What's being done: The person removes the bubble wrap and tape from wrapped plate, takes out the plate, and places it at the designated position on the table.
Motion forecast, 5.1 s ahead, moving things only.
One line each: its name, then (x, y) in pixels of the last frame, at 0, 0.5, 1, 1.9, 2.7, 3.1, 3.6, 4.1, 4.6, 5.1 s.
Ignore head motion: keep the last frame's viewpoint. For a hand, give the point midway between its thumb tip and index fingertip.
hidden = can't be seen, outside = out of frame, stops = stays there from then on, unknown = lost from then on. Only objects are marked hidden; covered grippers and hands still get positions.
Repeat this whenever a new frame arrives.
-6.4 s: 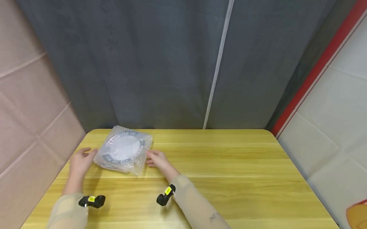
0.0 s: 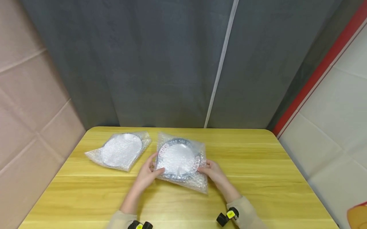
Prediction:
white plate with dark teal lettered rim: (178, 159) (185, 161) (188, 160) stops
clear bubble wrap sheet: (181, 162) (187, 163) (190, 162) stops
left hand: (160, 162) (167, 163) (173, 162) stops
right hand: (198, 168) (204, 168) (208, 167) (208, 161) (197, 168) (191, 170) (188, 174) (188, 176) (188, 173) (190, 171)

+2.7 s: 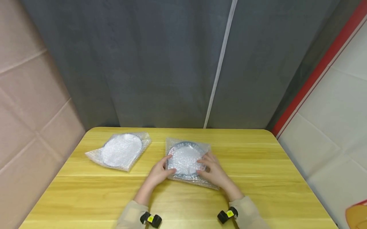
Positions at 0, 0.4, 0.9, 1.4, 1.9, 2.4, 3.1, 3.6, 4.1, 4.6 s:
left hand: (173, 163) (173, 163) (173, 163) (173, 163) (173, 163) (173, 163) (173, 162) (175, 164) (173, 162) (166, 158)
right hand: (196, 168) (191, 169) (188, 174) (188, 175) (188, 173) (190, 171) (196, 166) (197, 167) (199, 165) (203, 162)

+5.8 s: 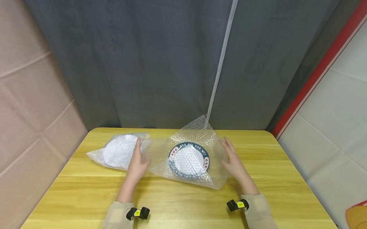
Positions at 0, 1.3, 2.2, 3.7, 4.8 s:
left hand: (142, 150) (155, 164) (159, 168) (160, 177) unknown
right hand: (222, 151) (225, 164) (219, 170) (218, 170) (208, 163)

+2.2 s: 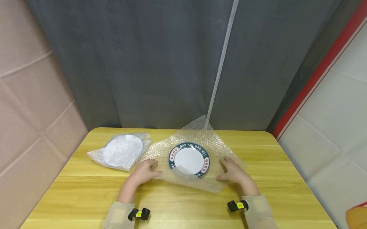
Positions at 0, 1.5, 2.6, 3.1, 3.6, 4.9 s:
left hand: (159, 168) (160, 177) unknown
right hand: (219, 170) (218, 170) (208, 164) (206, 165) stops

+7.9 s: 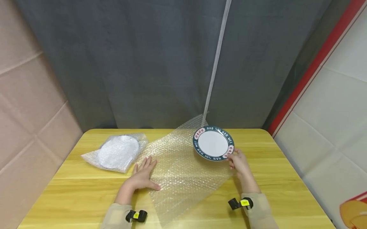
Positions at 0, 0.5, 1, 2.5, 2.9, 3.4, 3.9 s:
white plate with dark teal lettered rim: (213, 143) (220, 142) (228, 140) (252, 142) (255, 144) (254, 147) (255, 149)
right hand: (230, 153) (237, 152) (245, 151) (267, 156) (268, 158) (269, 161) (269, 163)

